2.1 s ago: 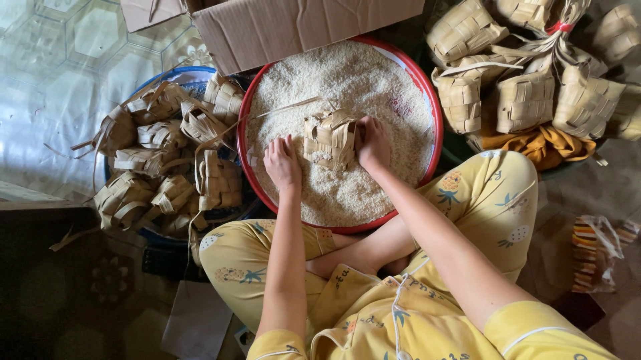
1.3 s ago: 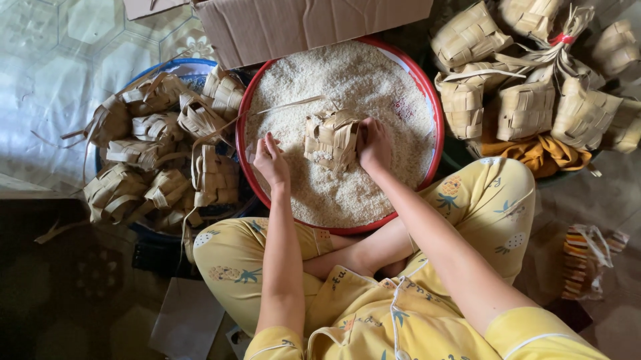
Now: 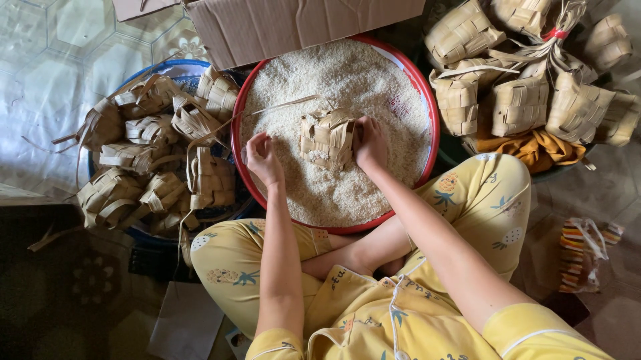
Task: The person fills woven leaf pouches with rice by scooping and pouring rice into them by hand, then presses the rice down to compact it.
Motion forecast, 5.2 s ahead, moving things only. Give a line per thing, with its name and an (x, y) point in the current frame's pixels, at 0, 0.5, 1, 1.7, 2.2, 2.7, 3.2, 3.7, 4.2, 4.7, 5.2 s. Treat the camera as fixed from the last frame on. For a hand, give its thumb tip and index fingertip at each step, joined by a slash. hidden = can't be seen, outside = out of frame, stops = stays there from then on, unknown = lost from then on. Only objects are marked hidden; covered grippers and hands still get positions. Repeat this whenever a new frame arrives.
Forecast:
left hand: (268, 138)/(263, 132) (275, 139)/(270, 138) (277, 148)/(276, 140) (274, 141)/(273, 138) (277, 145)/(272, 143) (279, 144)/(277, 140) (283, 135)/(282, 137) (362, 133)/(362, 126) (353, 130)/(349, 124) (348, 132)/(348, 119) (353, 134)/(343, 114)

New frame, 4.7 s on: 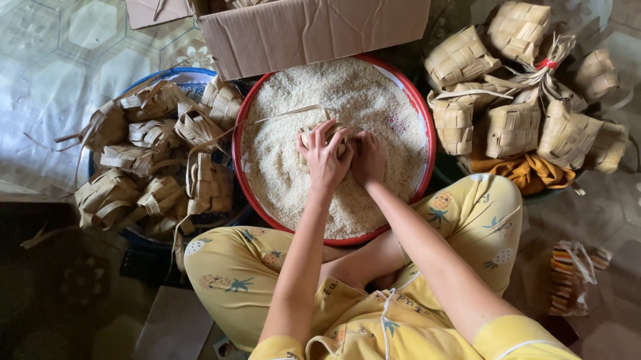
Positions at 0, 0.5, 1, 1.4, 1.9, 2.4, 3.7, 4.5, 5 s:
right hand: (348, 143)/(355, 142) (356, 137)/(356, 138) (371, 116)/(363, 118) (352, 123)/(348, 122) (378, 125)/(375, 125) (348, 110)/(341, 117) (356, 131)/(353, 132) (362, 112)/(361, 114) (382, 118)/(375, 117)

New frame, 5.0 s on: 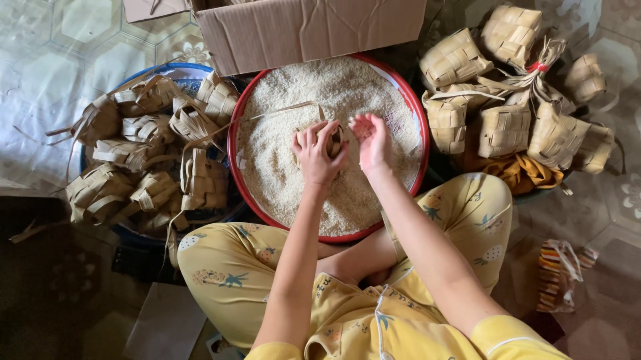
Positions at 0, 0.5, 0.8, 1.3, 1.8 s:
left hand: (346, 146)/(336, 122) (347, 147)/(336, 123) (345, 146)/(335, 121) (343, 145)/(335, 125) (342, 126)/(333, 107)
right hand: (374, 115)/(367, 115) (355, 116)/(354, 116) (361, 126)/(355, 129) (338, 122)/(340, 119) (337, 121)/(336, 113)

